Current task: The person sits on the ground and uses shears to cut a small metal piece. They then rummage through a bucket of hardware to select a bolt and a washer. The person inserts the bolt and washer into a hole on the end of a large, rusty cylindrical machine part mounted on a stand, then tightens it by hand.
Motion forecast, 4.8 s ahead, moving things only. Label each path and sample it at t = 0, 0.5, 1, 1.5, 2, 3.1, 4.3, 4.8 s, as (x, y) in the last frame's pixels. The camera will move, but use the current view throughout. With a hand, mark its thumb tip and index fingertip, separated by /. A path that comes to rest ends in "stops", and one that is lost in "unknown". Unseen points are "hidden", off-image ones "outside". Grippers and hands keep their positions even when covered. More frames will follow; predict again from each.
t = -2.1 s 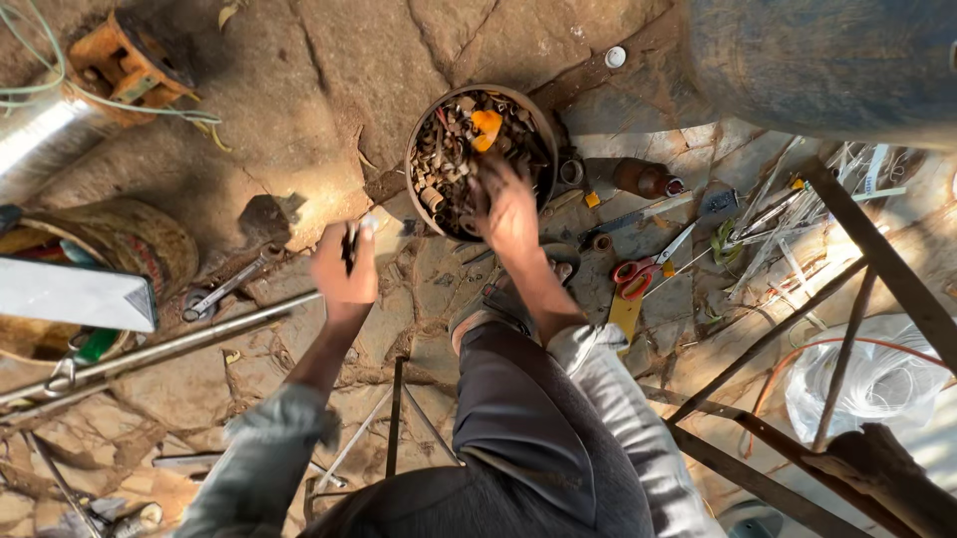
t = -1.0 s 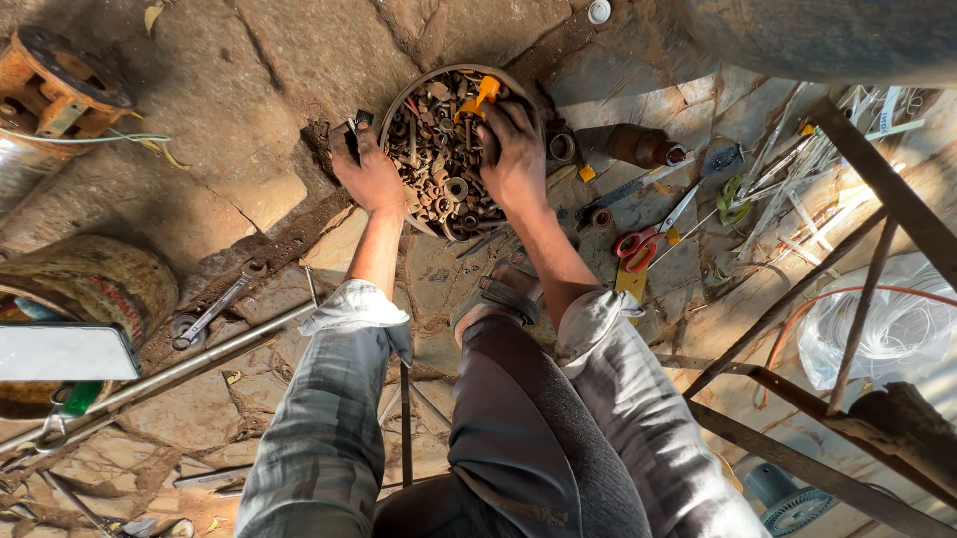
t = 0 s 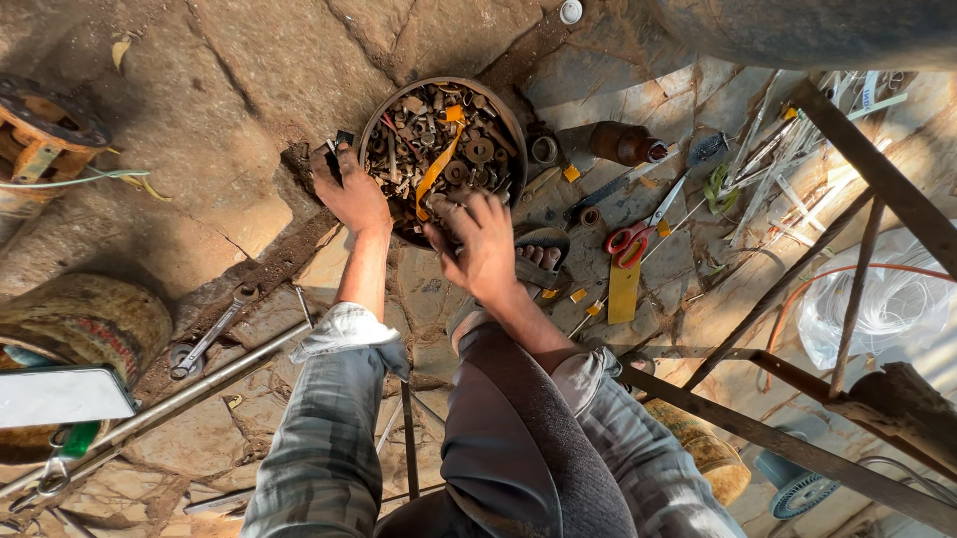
orange plastic strip: (438, 161) (524, 84) hidden hidden hidden hidden hidden hidden
long thin metal bolt: (332, 148) (325, 148) (322, 150) (321, 154) (321, 147) (306, 141) (304, 158) (311, 160)
left hand: (338, 142)/(312, 141) (335, 149)/(327, 137) (330, 149)/(304, 146) (327, 150)/(304, 143) (328, 140)/(304, 140) (310, 136)/(289, 134) (306, 145)/(288, 142) (313, 147)/(289, 146)
right hand: (430, 227)/(437, 204) (552, 102)/(550, 99) (421, 163)/(414, 129) (437, 205)/(424, 179) (438, 159)/(442, 151) (450, 195)/(443, 172) (422, 121)/(428, 107) (419, 164)/(399, 147)

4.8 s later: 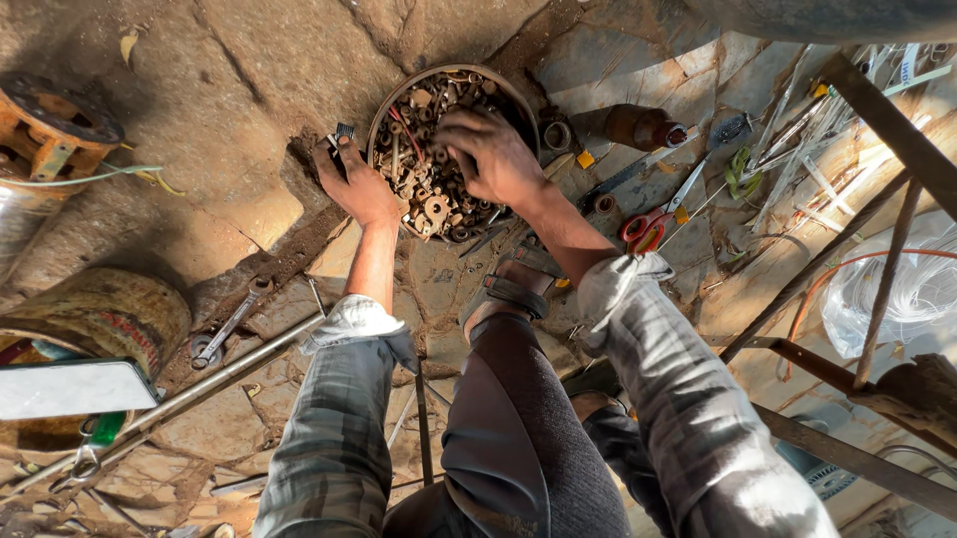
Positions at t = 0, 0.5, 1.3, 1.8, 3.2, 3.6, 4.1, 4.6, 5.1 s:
long thin metal bolt: (332, 142) (349, 144) (353, 140) (351, 137) (356, 143) stops
left hand: (334, 127)/(310, 128) (351, 129)/(330, 128) (360, 135)/(333, 131) (354, 126)/(344, 120) (359, 140)/(353, 133) (357, 137)/(346, 130) (357, 141)/(353, 136) (352, 137)/(349, 130) (357, 144)/(329, 139)
right hand: (445, 146)/(424, 127) (411, 106)/(422, 73) (437, 125)/(435, 114) (461, 140)/(456, 100) (475, 172)/(459, 132) (482, 153)/(477, 148) (434, 131)/(445, 96) (449, 108)/(455, 112) (519, 158)/(518, 151)

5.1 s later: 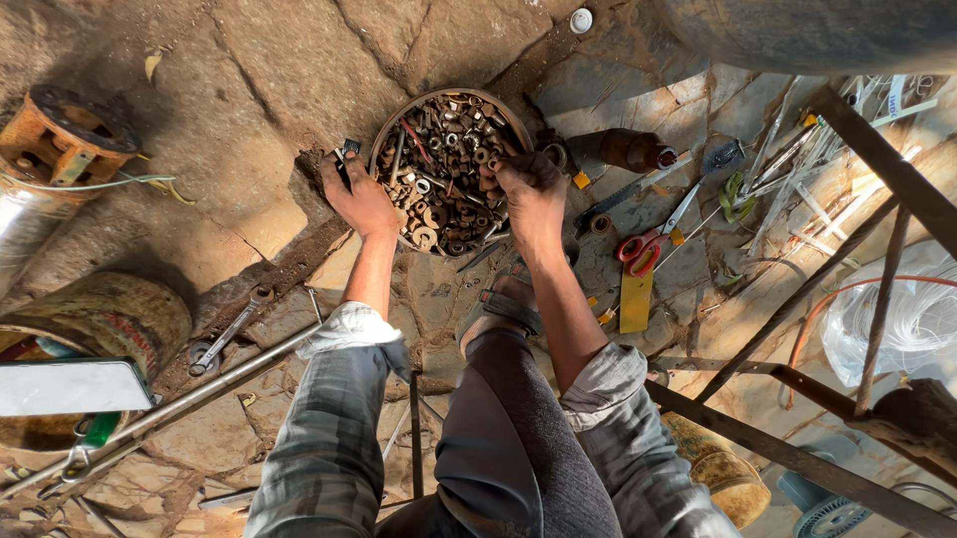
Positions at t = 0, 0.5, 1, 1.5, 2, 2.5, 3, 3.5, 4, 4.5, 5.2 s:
long thin metal bolt: (339, 155) (349, 161) (539, 289) (701, 426) outside outside outside outside outside outside outside
small metal washer: (495, 164) (508, 186) (563, 274) (718, 442) hidden hidden hidden hidden hidden outside outside
left hand: (345, 151)/(319, 147) (352, 152)/(330, 145) (549, 300)/(543, 298) (703, 458)/(691, 431) outside outside outside outside outside outside outside
right hand: (502, 167)/(502, 160) (508, 185)/(502, 174) (578, 276)/(570, 265) (728, 454)/(722, 434) outside outside outside outside outside outside outside

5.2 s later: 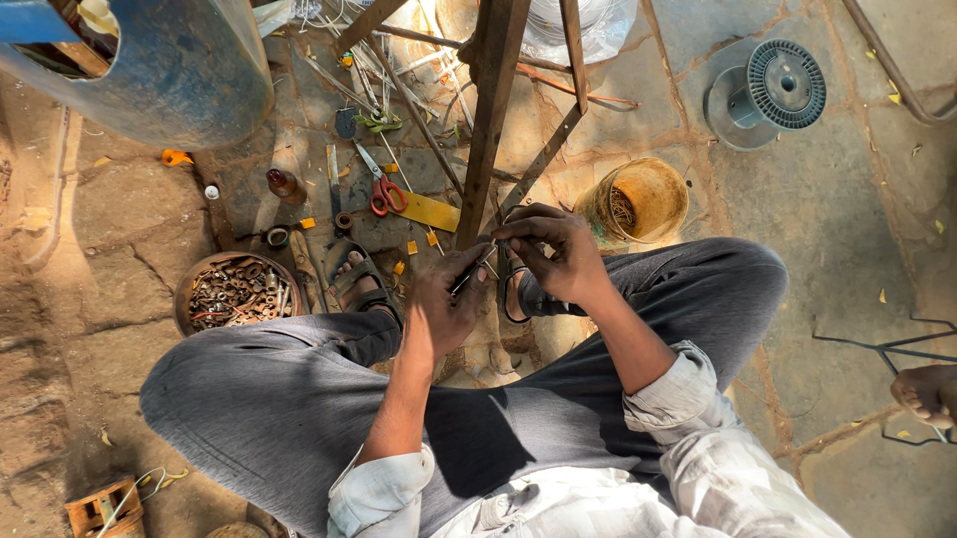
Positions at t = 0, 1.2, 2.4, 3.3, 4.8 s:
left hand: (481, 274)/(482, 248) (479, 282)/(483, 254) (465, 253)/(464, 249) (471, 259)/(475, 256) (472, 271)/(458, 253)
right hand: (513, 245)/(501, 235) (504, 254)/(502, 253) (502, 248)/(494, 232) (494, 256)/(486, 240) (479, 272)/(464, 253)

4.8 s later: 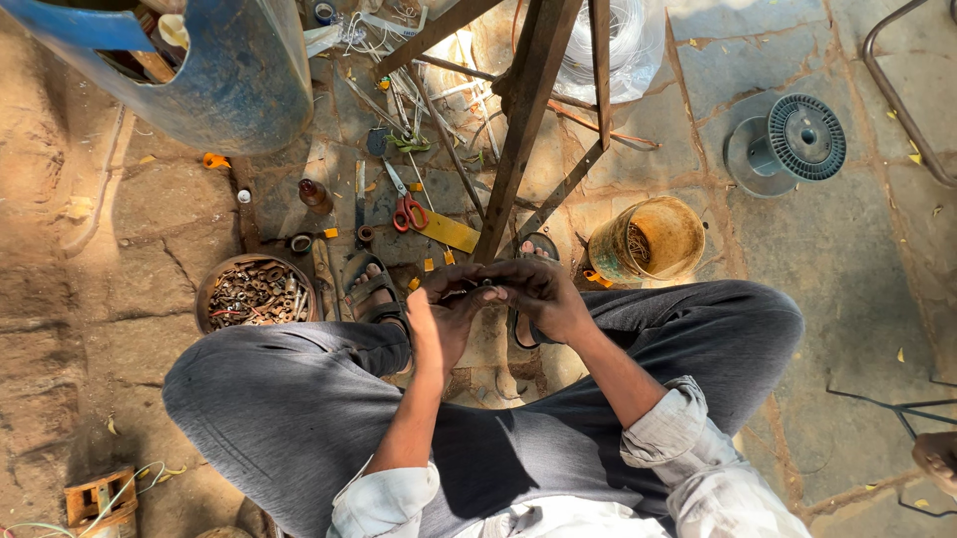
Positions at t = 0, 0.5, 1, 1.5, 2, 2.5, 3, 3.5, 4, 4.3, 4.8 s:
long thin metal bolt: (487, 287) (490, 279) (512, 276) outside (895, 59) hidden hidden hidden hidden hidden hidden
small metal washer: hidden (493, 280) (608, 255) outside (911, 92) hidden hidden hidden hidden hidden hidden
left hand: (493, 292)/(480, 274) (486, 288)/(485, 278) (493, 266)/(505, 264) (944, 103)/outside (850, 20)/(868, 35) outside/(775, 21) outside outside outside outside outside
right hand: (500, 294)/(486, 274) (499, 289)/(495, 274) (526, 287)/(521, 273) outside (899, 115)/outside (810, 33)/(855, 19) (819, 16)/(857, 5) outside/(838, 9) (824, 54)/(875, 2) (827, 78)/outside (820, 79)/outside

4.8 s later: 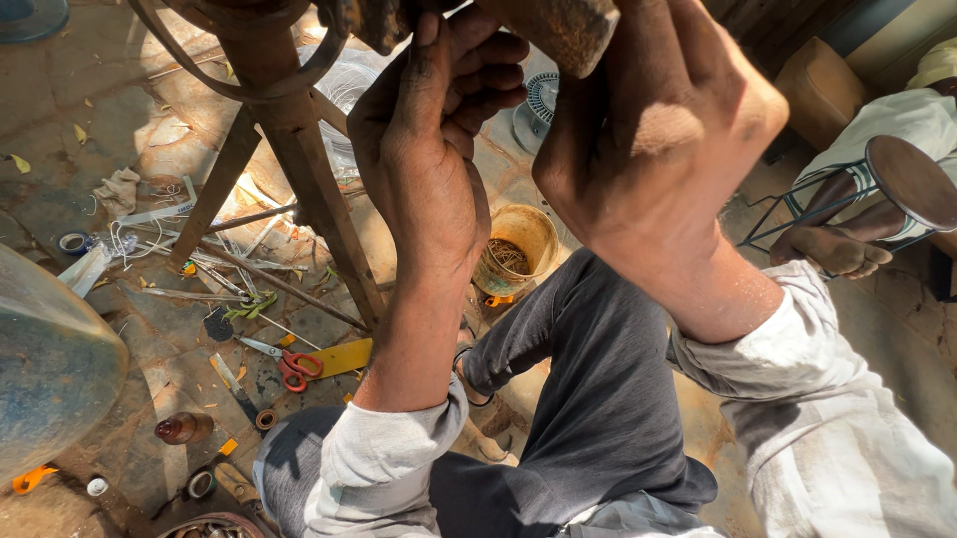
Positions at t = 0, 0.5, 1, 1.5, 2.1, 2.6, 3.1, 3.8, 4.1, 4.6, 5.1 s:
long thin metal bolt: hidden hidden hidden hidden hidden hidden (607, 135) (686, 33) outside outside outside
small metal washer: hidden hidden hidden hidden hidden hidden (610, 126) (686, 33) outside outside outside
large rusty cylindrical machine part: (561, 27) (561, 27) (561, 27) (561, 27) outside outside outside outside outside outside outside
left hand: (422, 43)/(491, 42) (419, 34)/(478, 40) (418, 42)/(477, 42) (603, 75)/outside outside outside outside outside outside outside (541, 44)/outside
right hand: (613, 84)/outside (589, 80)/outside (608, 76)/(611, 20) (666, 58)/(687, 17) (606, 131)/(618, 119) (609, 145)/(627, 126) (607, 141)/(626, 111) outside outside outside outside

